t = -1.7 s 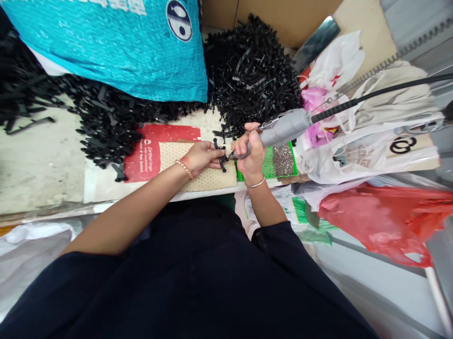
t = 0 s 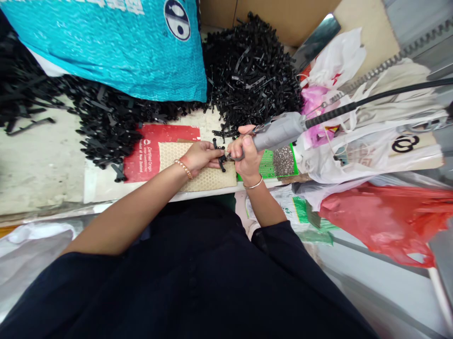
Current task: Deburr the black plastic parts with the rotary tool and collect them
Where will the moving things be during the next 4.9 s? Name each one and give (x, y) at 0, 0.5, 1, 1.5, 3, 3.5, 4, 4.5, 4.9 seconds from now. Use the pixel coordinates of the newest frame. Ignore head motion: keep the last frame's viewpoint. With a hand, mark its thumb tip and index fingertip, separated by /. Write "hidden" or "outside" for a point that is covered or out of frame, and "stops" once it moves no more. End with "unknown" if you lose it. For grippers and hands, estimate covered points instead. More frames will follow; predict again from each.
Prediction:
grey corded rotary tool: (273, 134) (260, 127) (313, 124) (288, 123) (293, 126) (276, 121) (274, 123) (270, 124) (254, 114)
right hand: (246, 135)/(240, 133) (232, 139)/(225, 139) (289, 117)/(276, 116) (273, 119)/(267, 120) (280, 118)/(263, 114) (257, 115)/(245, 114) (253, 114)/(238, 116) (245, 119)/(236, 121) (230, 120)/(227, 124)

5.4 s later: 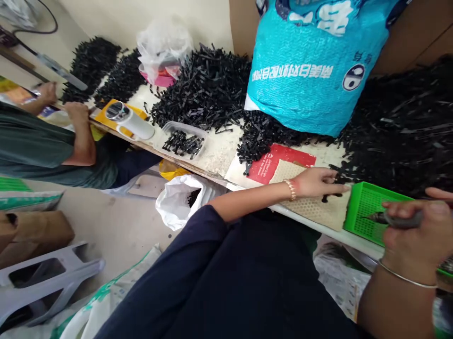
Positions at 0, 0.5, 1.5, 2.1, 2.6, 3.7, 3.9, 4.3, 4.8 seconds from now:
grey corded rotary tool: (435, 216) (452, 211) (448, 216) (448, 221) (449, 221) (443, 209) outside outside outside
black plastic linkage assembly: (330, 184) (263, 164) (181, 140) (180, 141) hidden hidden hidden hidden hidden
flat black plastic link: hidden hidden hidden hidden hidden hidden (226, 130) (230, 129) (247, 156)
curved black plastic link: hidden hidden hidden hidden hidden hidden hidden (351, 171) (338, 165)
right hand: (432, 205)/(438, 196) (422, 198)/(425, 188) (427, 203)/(428, 194) (425, 205)/(430, 198) (422, 208)/(424, 199) (413, 199)/(426, 186) (406, 206)/outside (361, 192)/(359, 173) (343, 172)/(336, 173)

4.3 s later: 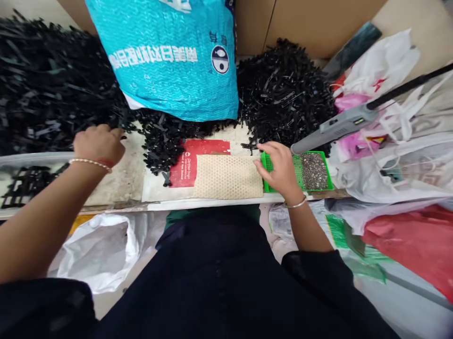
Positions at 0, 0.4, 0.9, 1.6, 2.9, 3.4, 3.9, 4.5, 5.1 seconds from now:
flat black plastic link: (122, 137) (150, 167) (213, 169) (219, 176) (183, 164) (110, 174) (140, 162) (190, 169) (215, 179)
curved black plastic link: (249, 146) (246, 142) (256, 127) (225, 168) (198, 171) (129, 176) (154, 163) (203, 181) (228, 192)
small black plastic connector: hidden hidden hidden hidden hidden (166, 181) (174, 167) (204, 159) (221, 170)
left hand: (116, 138)/(118, 137) (147, 164)/(145, 168) (208, 174)/(213, 168) (224, 178)/(225, 176) (191, 166)/(186, 173) (112, 173)/(111, 178) (139, 163)/(141, 165) (198, 175)/(196, 178) (224, 184)/(218, 187)
right hand: (260, 161)/(255, 146) (250, 147)/(248, 149) (256, 132)/(251, 128) (234, 178)/(219, 168) (212, 149)/(208, 146) (166, 186)/(161, 179) (178, 177)/(178, 176) (202, 150)/(197, 156) (220, 163)/(218, 155)

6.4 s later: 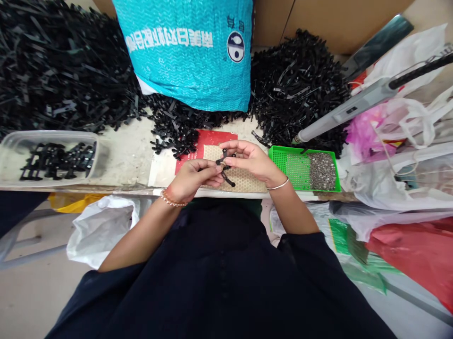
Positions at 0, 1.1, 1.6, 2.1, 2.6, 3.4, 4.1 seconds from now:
flat black plastic link: (220, 165) (205, 157) (212, 150) (233, 127) (230, 122) (233, 123) (238, 133)
curved black plastic link: (229, 179) (222, 171) (226, 164) (234, 137) hidden hidden hidden
small black plastic connector: (225, 158) (217, 153) (222, 154) (238, 129) hidden hidden hidden
left hand: (228, 169)/(220, 173) (222, 161)/(212, 158) (224, 154)/(220, 155) (238, 134)/(233, 137) (230, 123)/(226, 128) (229, 121)/(227, 129) (240, 141)/(235, 146)
right hand: (223, 163)/(220, 149) (219, 160)/(216, 146) (230, 158)/(223, 144) (252, 108)/(251, 95) (260, 120)/(259, 112) (249, 98)/(247, 90) (261, 114)/(257, 110)

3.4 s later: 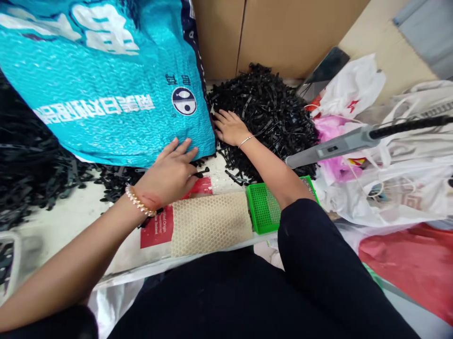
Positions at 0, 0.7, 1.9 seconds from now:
flat black plastic link: (200, 172) (206, 191) (245, 195)
left hand: (194, 174)/(195, 179) (208, 204)/(205, 204) (253, 201)/(239, 207)
right hand: (216, 131)/(212, 122) (230, 150)/(226, 144) (222, 146)/(225, 138)

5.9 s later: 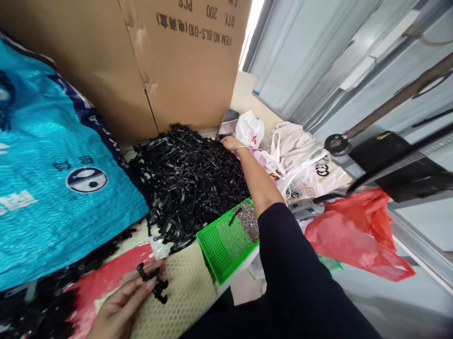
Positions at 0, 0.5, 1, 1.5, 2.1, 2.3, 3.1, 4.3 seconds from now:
grey corded rotary tool: (304, 209) (304, 209) (304, 209) (304, 209) (304, 209) (304, 209) (304, 209) (225, 230)
flat black plastic link: (145, 274) (143, 270) (138, 267) (152, 294) (136, 313) (134, 315) (157, 288) (173, 275)
curved black plastic link: (160, 293) (161, 286) (155, 283) (159, 310) (162, 324) (162, 326) (168, 307) (178, 293)
small black plastic connector: (162, 283) (161, 276) (154, 272) (162, 294) (157, 301) (155, 304) (169, 288) (180, 275)
thin black plastic strip: (235, 215) (235, 215) (235, 215) (235, 215) (235, 215) (235, 215) (235, 215) (214, 218)
left hand: (157, 278)/(162, 270) (156, 273)/(159, 270) (155, 269)/(149, 271) (162, 278)/(158, 290) (158, 320)/(156, 303) (157, 324)/(157, 303) (176, 289)/(165, 288) (189, 282)/(179, 277)

